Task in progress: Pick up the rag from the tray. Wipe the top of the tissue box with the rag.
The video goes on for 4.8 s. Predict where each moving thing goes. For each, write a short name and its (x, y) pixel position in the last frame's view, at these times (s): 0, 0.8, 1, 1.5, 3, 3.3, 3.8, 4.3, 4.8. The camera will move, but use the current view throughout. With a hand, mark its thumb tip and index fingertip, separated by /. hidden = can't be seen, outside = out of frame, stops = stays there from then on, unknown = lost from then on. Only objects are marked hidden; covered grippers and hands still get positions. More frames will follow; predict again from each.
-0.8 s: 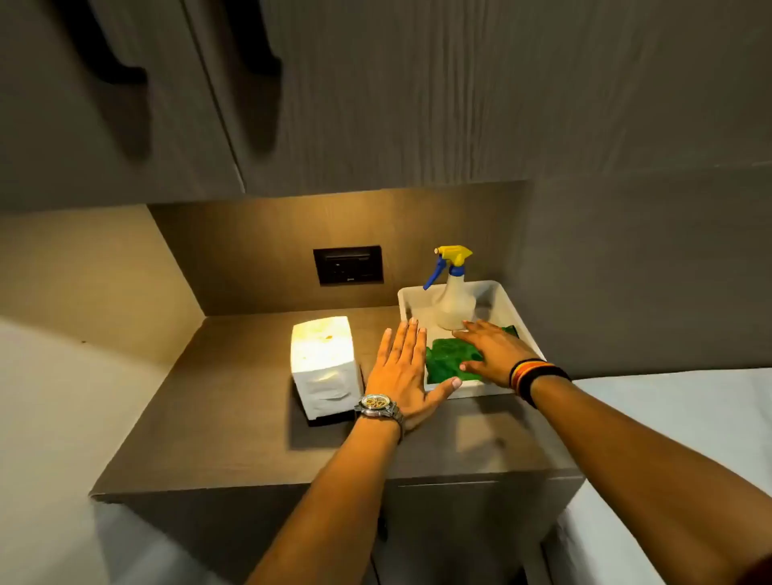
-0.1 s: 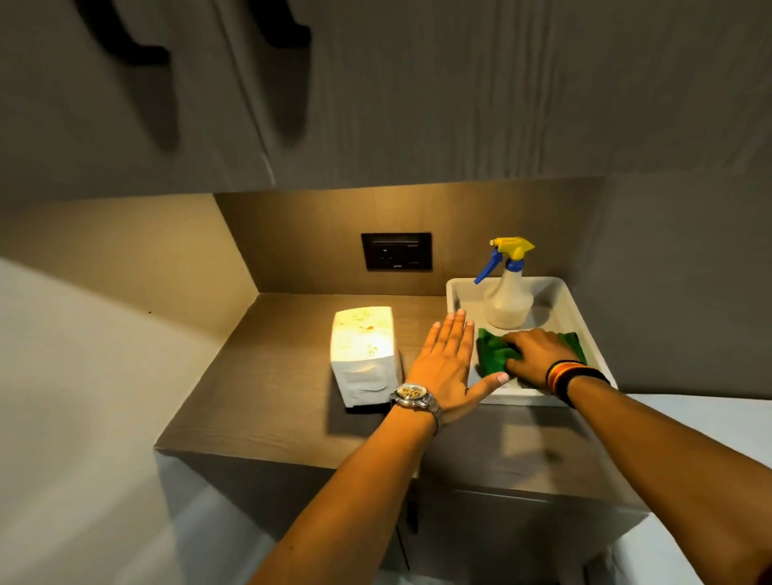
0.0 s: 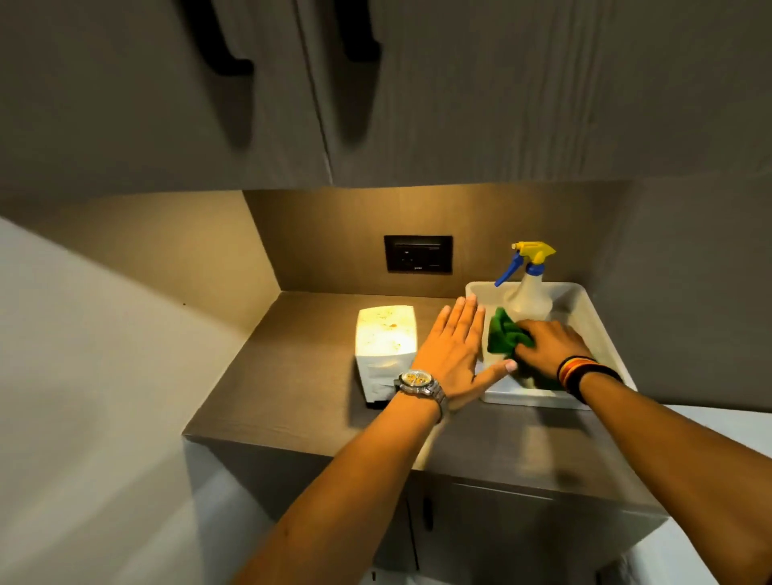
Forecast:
green cloth rag: (516, 341) (366, 317) (363, 318) (370, 321) (401, 330) (417, 327) (406, 323) (393, 319) (400, 319)
left hand: (510, 358)/(479, 301) (391, 384)/(356, 338) (404, 385)/(367, 332) (415, 366)/(369, 328) (436, 368)/(360, 331) stops
right hand: (516, 346)/(512, 338) (352, 337)/(353, 297) (357, 329)/(358, 301) (370, 325)/(366, 301) (401, 348)/(389, 325) (416, 327)/(412, 302) (404, 333)/(398, 311) (394, 328)/(388, 308) (402, 324)/(397, 302)

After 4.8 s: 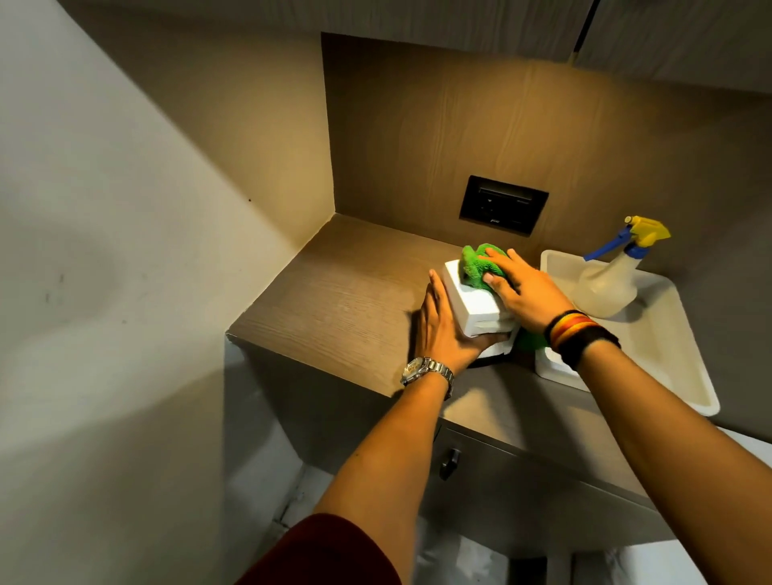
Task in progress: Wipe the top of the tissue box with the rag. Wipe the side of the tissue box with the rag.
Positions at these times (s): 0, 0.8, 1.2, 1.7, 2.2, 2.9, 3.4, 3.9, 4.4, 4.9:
green cloth rag: (485, 270) (545, 329) (491, 350) (481, 348) (481, 319) (462, 343) (471, 328) (476, 329) (472, 331) (474, 323)
left hand: (505, 335)/(429, 273) (455, 330)/(411, 242) (488, 295)/(484, 260) (478, 283)/(485, 262) stops
right hand: (485, 276)/(481, 252) (574, 285)/(555, 280) (533, 311)/(518, 315) (510, 319)/(507, 317) (496, 293)/(487, 285) (483, 321)/(483, 312) (491, 306)/(490, 295) (485, 309)/(502, 291) (458, 347)/(495, 305) (462, 340)/(498, 297)

